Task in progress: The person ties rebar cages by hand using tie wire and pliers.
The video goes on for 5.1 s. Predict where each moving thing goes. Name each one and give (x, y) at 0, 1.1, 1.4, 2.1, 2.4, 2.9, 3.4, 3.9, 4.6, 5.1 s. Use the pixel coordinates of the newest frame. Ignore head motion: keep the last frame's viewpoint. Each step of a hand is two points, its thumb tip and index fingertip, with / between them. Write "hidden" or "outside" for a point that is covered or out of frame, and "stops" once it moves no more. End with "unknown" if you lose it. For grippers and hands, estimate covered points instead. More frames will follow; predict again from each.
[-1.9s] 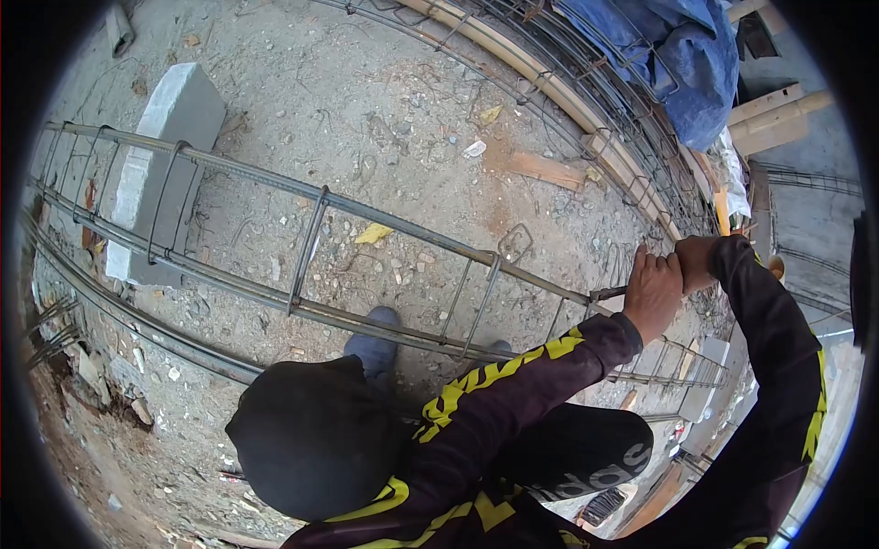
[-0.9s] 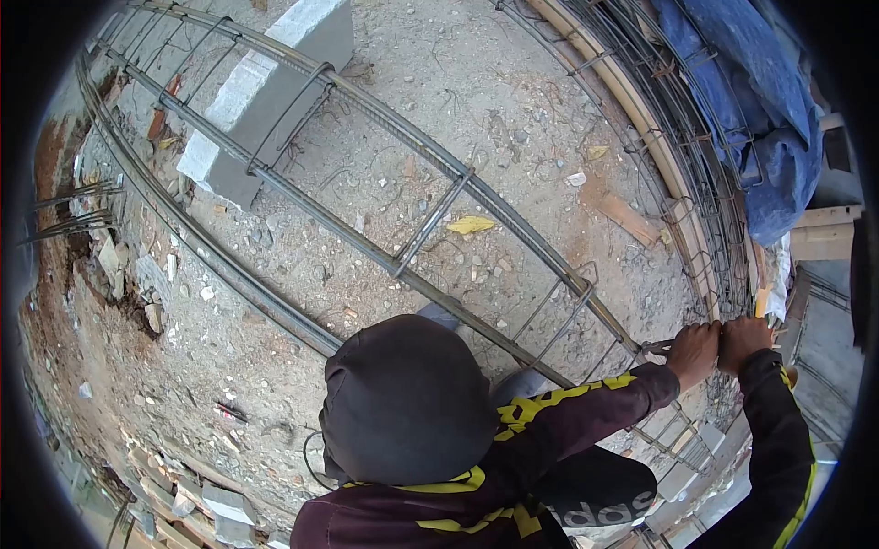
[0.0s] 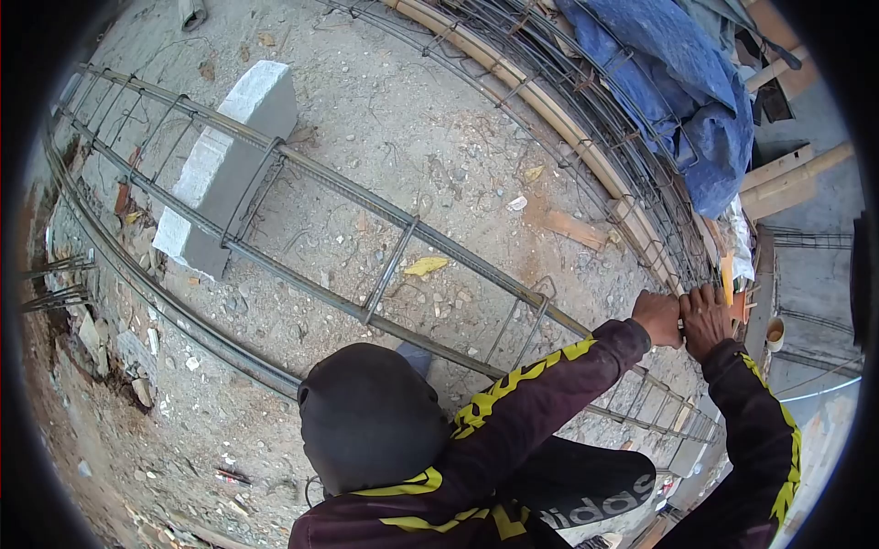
pliers with black and orange handles: (681, 324) (696, 369) (679, 400) (588, 367) (592, 369) stops
small coil of thin tie wire: hidden hidden (682, 374) (578, 327) (573, 335) (614, 363) (563, 403) (501, 405) (476, 397) (478, 395)
left hand: (672, 346)/(669, 314) (685, 319)/(704, 319) (702, 356)/(710, 348) (615, 308)/(614, 289) (614, 309)/(608, 289) (640, 300)/(629, 295) (604, 380)/(593, 375) (515, 395)/(515, 388) (523, 359)/(513, 360) (524, 358)/(494, 357)
right hand: (687, 323)/(689, 305) (697, 404)/(672, 404) (674, 431)/(638, 419) (589, 406)/(613, 380) (594, 405)/(626, 377) (595, 356)/(625, 343) (539, 413)/(556, 405) (485, 416)/(477, 407) (460, 411)/(453, 403) (465, 403)/(457, 395)

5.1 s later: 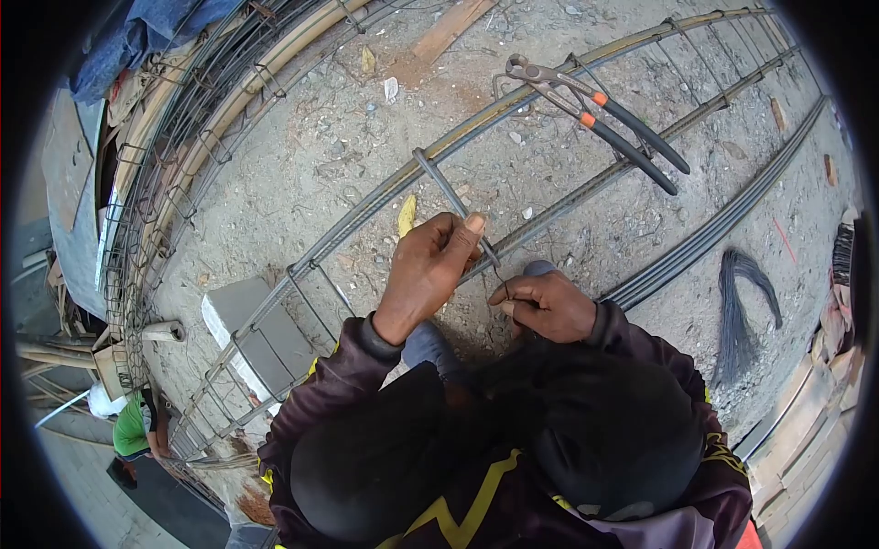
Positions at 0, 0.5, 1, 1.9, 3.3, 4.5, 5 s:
small coil of thin tie wire: (503, 292) (506, 279) (514, 282) (477, 263) (560, 219) (516, 275) (499, 293)
left hand: (477, 221)/(474, 242) (494, 273)/(476, 260) (503, 263)/(480, 268) (499, 276)/(481, 274) (502, 265)/(482, 278) (497, 264)/(483, 271) (478, 285)/(475, 274)
right hand: (508, 307)/(498, 305) (508, 286)/(499, 276) (513, 294)/(502, 281) (514, 242)/(510, 241) (546, 244)/(560, 236) (539, 282)/(516, 261) (525, 302)/(514, 290)

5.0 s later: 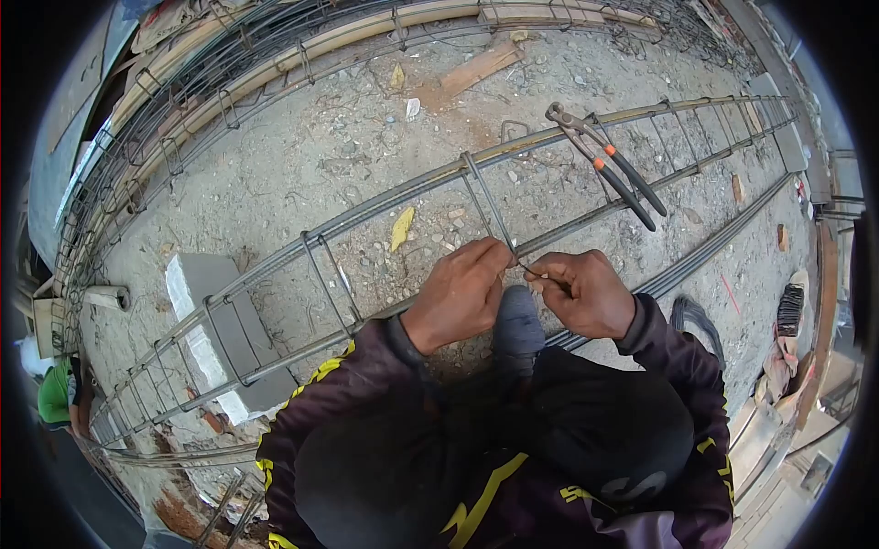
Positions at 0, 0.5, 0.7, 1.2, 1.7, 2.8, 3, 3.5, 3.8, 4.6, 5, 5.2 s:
pliers with black and orange handles: (604, 156) (604, 156) (604, 156) (604, 156) (602, 158) (584, 281) (583, 284) (583, 276) (553, 243) (534, 175) (546, 205) (546, 201)
small coil of thin tie wire: (533, 272) (496, 260) (492, 259) (552, 306) (575, 292) stops
left hand: (503, 272)/(503, 261) (501, 238)/(486, 224) (497, 237)/(486, 225) (508, 235)/(498, 238) (506, 223)/(500, 242) (509, 227)/(502, 237) (506, 226)/(501, 236) (503, 226)/(499, 237) (508, 224)/(503, 235) (505, 215)/(504, 233) stops
right hand: (542, 290)/(532, 280) (521, 288)/(512, 279) (516, 256)/(502, 253) (525, 287)/(536, 290) (619, 212)/(625, 156) (629, 322)/(605, 281) (621, 325)/(606, 289) (633, 321)/(618, 261) (596, 225)/(543, 178) (520, 138)/(488, 128) (556, 187)/(507, 159) (535, 188)/(524, 166)

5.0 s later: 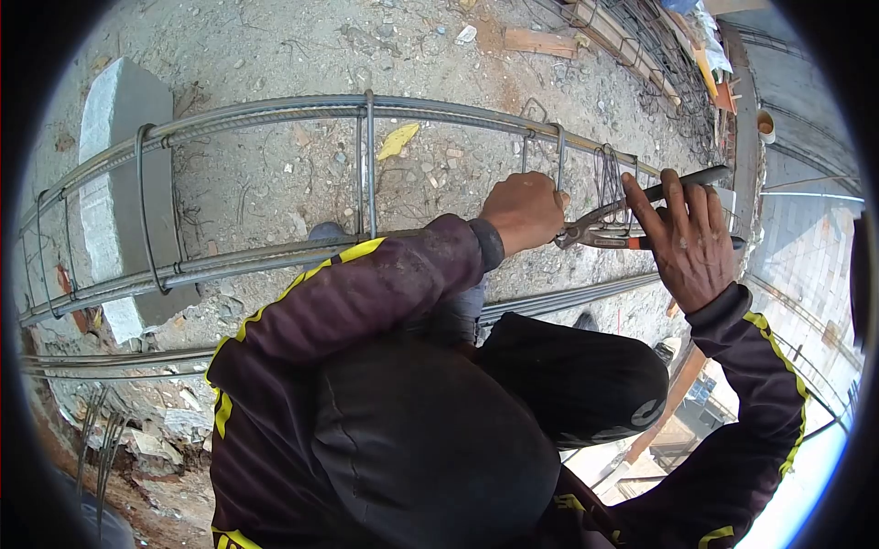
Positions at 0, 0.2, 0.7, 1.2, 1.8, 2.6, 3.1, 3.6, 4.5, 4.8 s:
pliers with black and orange handles: (635, 224) (636, 221) (634, 217) (588, 303) (621, 289) (610, 297) (629, 274) (617, 289) (610, 272) (612, 278)
left hand: (566, 200)/(543, 208) (566, 200)/(542, 208) (564, 192)/(544, 202) (567, 198)/(545, 204) (564, 197)/(544, 205) (564, 201)/(545, 207) (562, 200)/(544, 203) (566, 231)/(544, 220) (647, 305)/(667, 282) (640, 314)/(666, 283)
right hand: (657, 221)/(642, 178) (643, 210)/(649, 192) (647, 216)/(652, 201) (572, 311)/(578, 315) (642, 315)/(643, 278) (631, 320)/(621, 330) (665, 312)/(667, 274) (656, 309)/(635, 316) (662, 313)/(679, 311) (646, 352)/(663, 336)

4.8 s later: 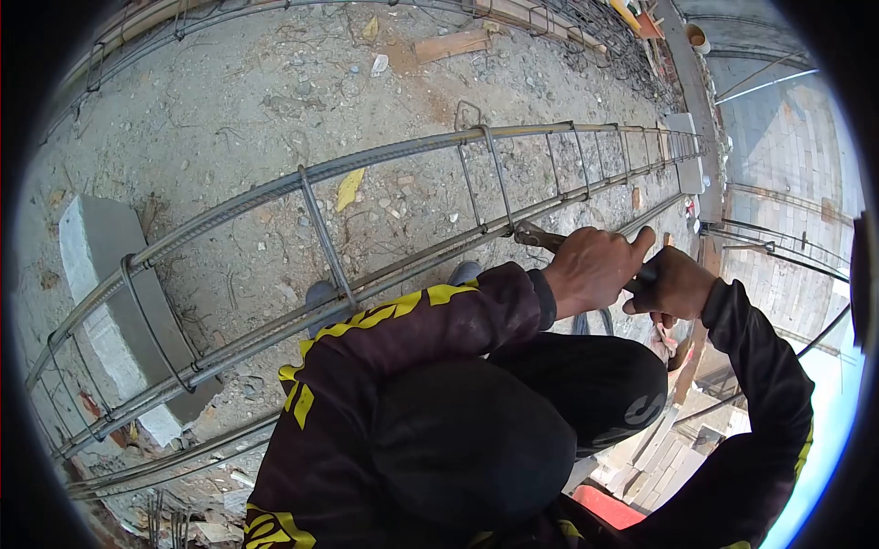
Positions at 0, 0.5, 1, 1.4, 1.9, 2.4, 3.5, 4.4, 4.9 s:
pliers with black and orange handles: (577, 251) (585, 257) (587, 268) (586, 266) (584, 273) (634, 239) (591, 159) (585, 153) (585, 153)
small coil of thin tie wire: (562, 263) (562, 263) (562, 263) (562, 263) hidden hidden (490, 207) (535, 191) (719, 161)
left hand: (617, 273)/(633, 235) (670, 139)/(644, 55) (599, 159)/(567, 84) (577, 158)/(546, 88) (525, 157)/(508, 111) (538, 178)/(529, 108) (519, 130)/(498, 126) (530, 102)/(516, 125) (782, 79)/(761, 73)
right hand: (634, 307)/(647, 286) (634, 291)/(651, 287) (639, 313)/(625, 262) (641, 318)/(625, 297) (620, 330)/(614, 273) (666, 309)/(632, 271) (601, 201)/(609, 166) (543, 157)/(524, 136) (767, 116)/(751, 110)

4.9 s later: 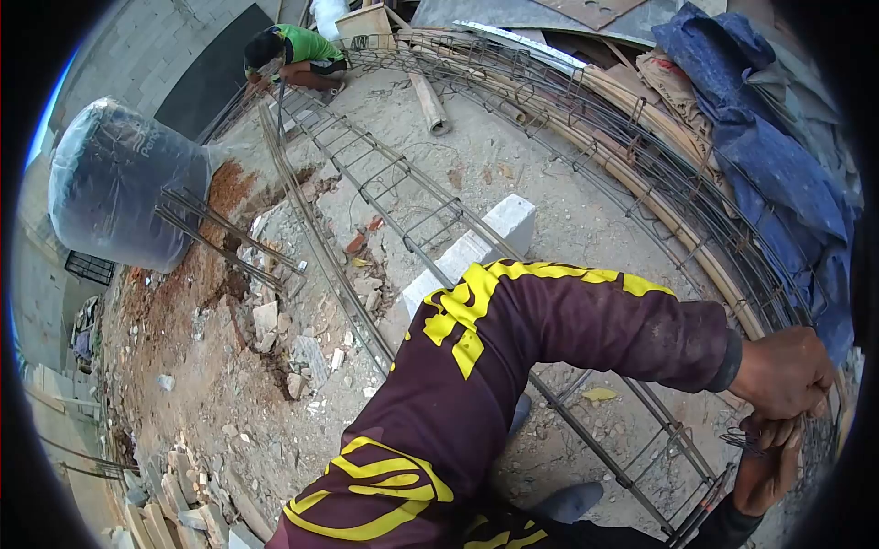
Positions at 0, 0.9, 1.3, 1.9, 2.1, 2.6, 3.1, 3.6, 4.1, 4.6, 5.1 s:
small coil of thin tie wire: (742, 436) (771, 391) (757, 430) (666, 451) (671, 441) (679, 430) (678, 431) (678, 427) (680, 428) (689, 418) (698, 419)
left hand: (812, 403)/(797, 399) (830, 321)/(824, 341) (785, 346)/(782, 364) (681, 409)/(662, 407) (682, 418)/(669, 425) (686, 419)/(675, 421) (684, 420)/(679, 420) (682, 417)/(675, 412) (683, 417)/(675, 416) (682, 414)/(677, 414) (680, 423)/(675, 420)
right hand: (799, 441)/(785, 430) (800, 370)/(803, 349) (762, 405)/(756, 411) (665, 460)/(671, 455) (663, 456)/(672, 451) (663, 453)/(671, 450) (663, 451)/(669, 448) (667, 448)/(672, 445) (668, 445)/(674, 442) (698, 430)/(699, 427) (690, 426)/(693, 423)

